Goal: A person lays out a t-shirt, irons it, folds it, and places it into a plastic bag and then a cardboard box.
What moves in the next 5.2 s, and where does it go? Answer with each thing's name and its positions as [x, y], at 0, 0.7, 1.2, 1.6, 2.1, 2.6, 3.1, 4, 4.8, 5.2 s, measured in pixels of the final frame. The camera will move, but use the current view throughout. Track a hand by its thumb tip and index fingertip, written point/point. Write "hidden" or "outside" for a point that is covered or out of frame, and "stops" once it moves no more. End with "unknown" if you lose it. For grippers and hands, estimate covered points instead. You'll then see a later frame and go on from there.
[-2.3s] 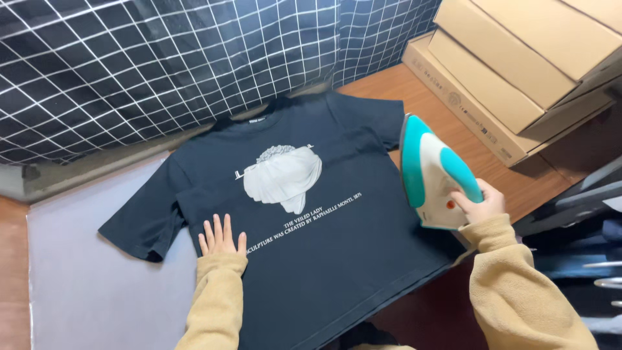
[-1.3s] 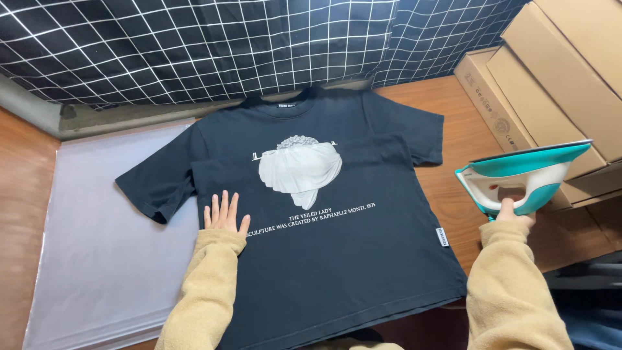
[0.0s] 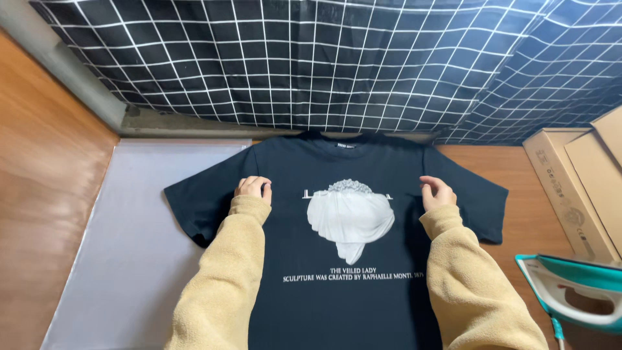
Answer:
dark navy printed t-shirt: [345, 243] [344, 238] [348, 231] [341, 278] [362, 315] outside outside outside outside outside
left hand: [269, 187]/[269, 185] [285, 143]/[277, 137] [297, 153]/[292, 153] [281, 206]/[300, 211] outside outside unknown
right hand: [426, 186]/[421, 178] [413, 155]/[421, 146] [424, 158]/[432, 155] [415, 219]/[417, 217] [447, 339]/[444, 328] outside outside outside outside outside

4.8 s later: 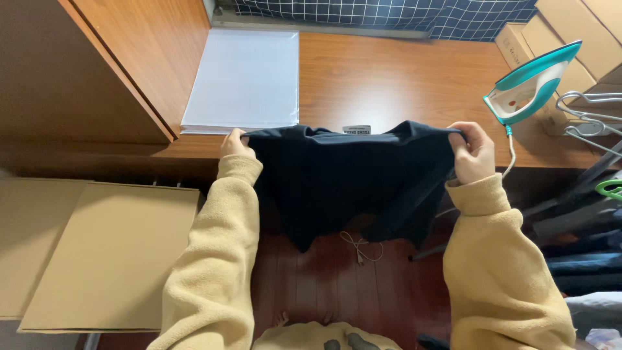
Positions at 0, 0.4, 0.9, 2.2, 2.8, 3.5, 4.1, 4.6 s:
dark navy printed t-shirt: [350, 180] [360, 180] [367, 167] [367, 126] [367, 125] [375, 124] [379, 115] [375, 91]
left hand: [246, 139]/[247, 141] [256, 122]/[242, 125] [298, 106]/[276, 104] [304, 72]/[296, 74] [261, 88]/[257, 94] [348, 84]/[341, 73] [355, 67]/[341, 58] [354, 46]/[343, 35]
right hand: [452, 132]/[451, 125] [476, 148]/[473, 143] [484, 148]/[482, 145] [423, 87]/[424, 85] [425, 86]/[424, 86] [409, 96]/[416, 91] [405, 74]/[411, 67] [400, 57]/[407, 51]

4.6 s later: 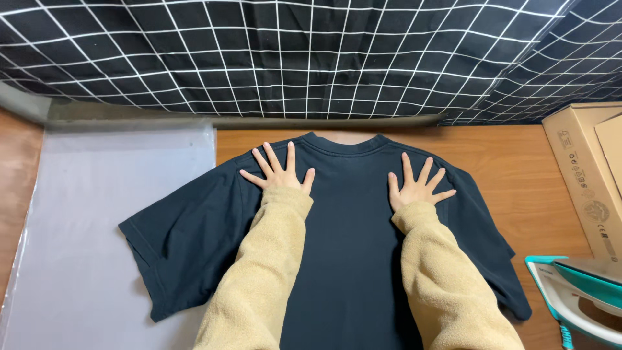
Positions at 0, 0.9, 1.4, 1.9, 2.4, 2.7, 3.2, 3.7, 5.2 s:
dark navy printed t-shirt: [350, 253] [355, 244] [362, 248] [353, 246] [355, 249] [360, 251] [358, 254] [338, 270] [351, 279]
left hand: [311, 171]/[291, 146] [315, 158]/[293, 135] [314, 159]/[293, 135] [315, 158]/[294, 135] [313, 159]/[293, 135] [313, 159]/[293, 135] [313, 161]/[292, 135] [241, 197]/[220, 177] [319, 265]/[295, 231]
right hand: [392, 174]/[404, 156] [465, 182]/[473, 170] [468, 182]/[466, 184] [501, 186]/[506, 183] [505, 207]/[511, 203] [509, 224]/[512, 218] [525, 198]/[527, 193] [457, 224]/[479, 212] [447, 224]/[462, 203]

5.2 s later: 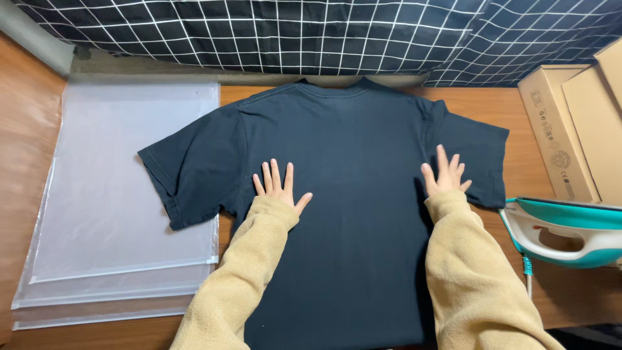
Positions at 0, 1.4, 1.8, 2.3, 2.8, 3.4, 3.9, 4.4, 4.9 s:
teal and white iron: [566, 231] [557, 252] [397, 296] [258, 266] [262, 200] [265, 148] [266, 183] [275, 146] [273, 164]
left hand: [311, 194]/[290, 167] [256, 211]/[258, 194] [209, 205]/[216, 186] [208, 208]/[211, 187] [228, 205]/[216, 180] [226, 215]/[220, 178] [234, 175]/[225, 155] [240, 179]/[228, 155] [239, 179]/[228, 156]
right hand: [425, 163]/[440, 146] [577, 267]/[574, 277] [421, 307]/[421, 304] [257, 245]/[265, 255] [258, 179]/[266, 192] [261, 120]/[267, 134] [261, 160]/[271, 168] [273, 116]/[279, 125] [270, 137]/[279, 147]

